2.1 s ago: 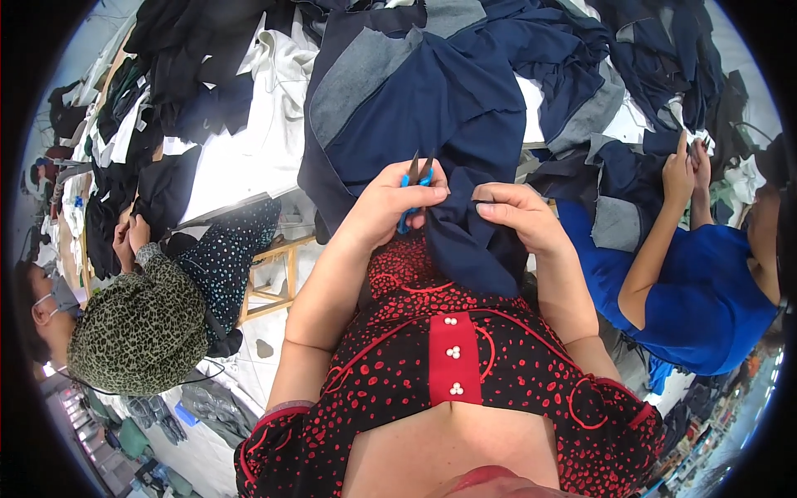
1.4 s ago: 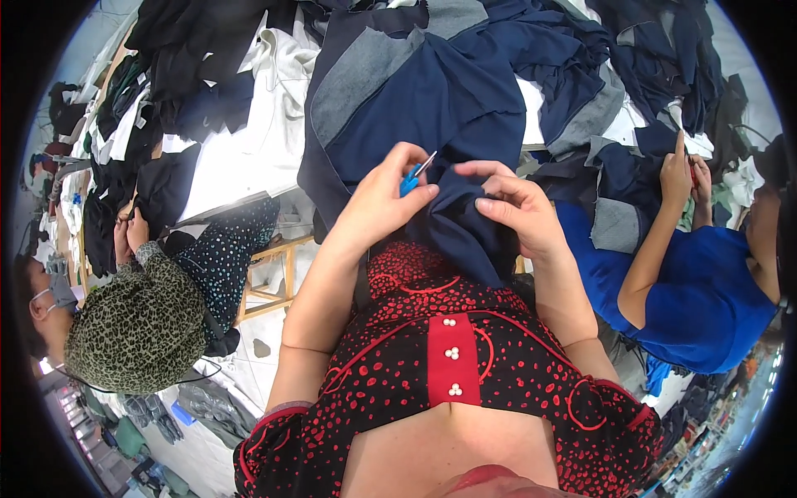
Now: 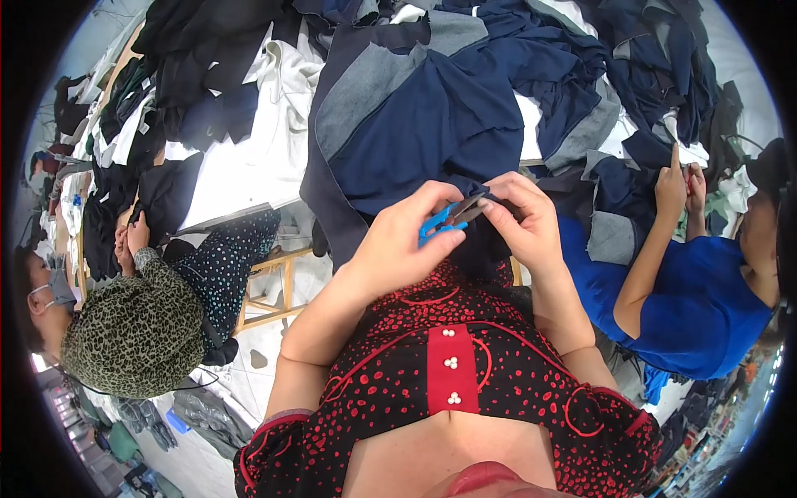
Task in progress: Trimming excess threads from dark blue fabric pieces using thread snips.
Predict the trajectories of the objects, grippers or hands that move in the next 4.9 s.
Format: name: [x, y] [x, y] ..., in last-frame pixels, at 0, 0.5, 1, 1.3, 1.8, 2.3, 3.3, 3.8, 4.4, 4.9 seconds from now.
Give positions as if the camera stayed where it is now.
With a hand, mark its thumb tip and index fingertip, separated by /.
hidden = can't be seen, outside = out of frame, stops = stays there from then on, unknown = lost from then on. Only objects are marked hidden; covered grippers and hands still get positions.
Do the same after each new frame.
blue-handled thread snips: [447, 219] [446, 217] [204, 450] [213, 386] [288, 230] [457, 186] [445, 207] [443, 201] [429, 197] [433, 205]
dark blue fabric piece with grey panels: [421, 137] [417, 130] [396, 147] [386, 137] [411, 153] [394, 149] [396, 132] [384, 135] [380, 129] [387, 129]
left hand: [460, 235]/[456, 202] [451, 232]/[461, 199] [262, 494]/outside [264, 447]/[302, 412] [317, 227]/[347, 199] [471, 204]/[465, 197] [459, 232]/[452, 195] [452, 217]/[438, 207] [446, 214]/[438, 193] [450, 222]/[449, 213]

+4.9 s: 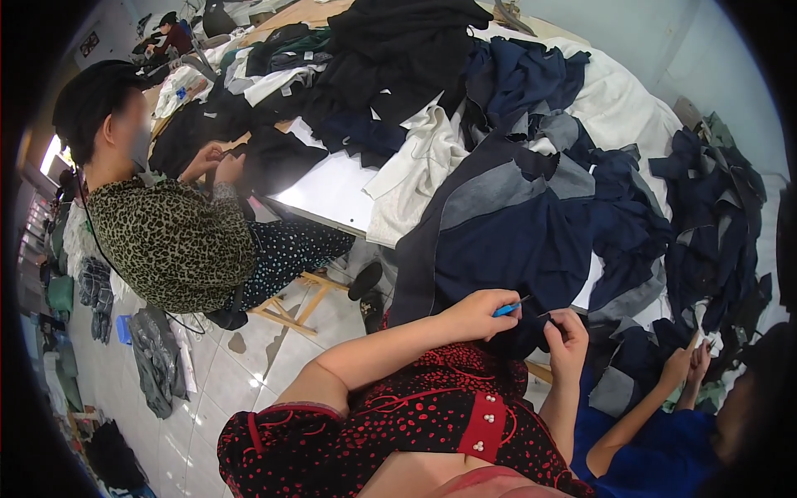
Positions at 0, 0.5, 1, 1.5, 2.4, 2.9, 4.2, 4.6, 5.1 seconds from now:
blue-handled thread snips: [508, 309] [513, 314] [499, 290] [516, 311] [505, 296] [484, 283] [517, 317] [517, 314] [505, 308]
dark blue fabric piece with grey panels: [503, 237] [500, 240] [510, 238] [521, 243] [513, 237] [519, 250] [523, 242] stops
left hand: [514, 326]/[515, 320] [517, 330]/[515, 324] [500, 311]/[505, 283] [524, 329]/[527, 301] [518, 310]/[515, 306] [491, 295]/[484, 286] [520, 334]/[526, 307] [516, 325]/[523, 306] [515, 318]/[510, 310]
right hand: [547, 326]/[549, 324] [563, 321]/[561, 319] [545, 318]/[547, 316] [545, 316]/[550, 311] [542, 316]/[548, 313] [531, 336]/[533, 334] [539, 317]/[544, 310] [538, 315]/[543, 310] [526, 319]/[530, 312]

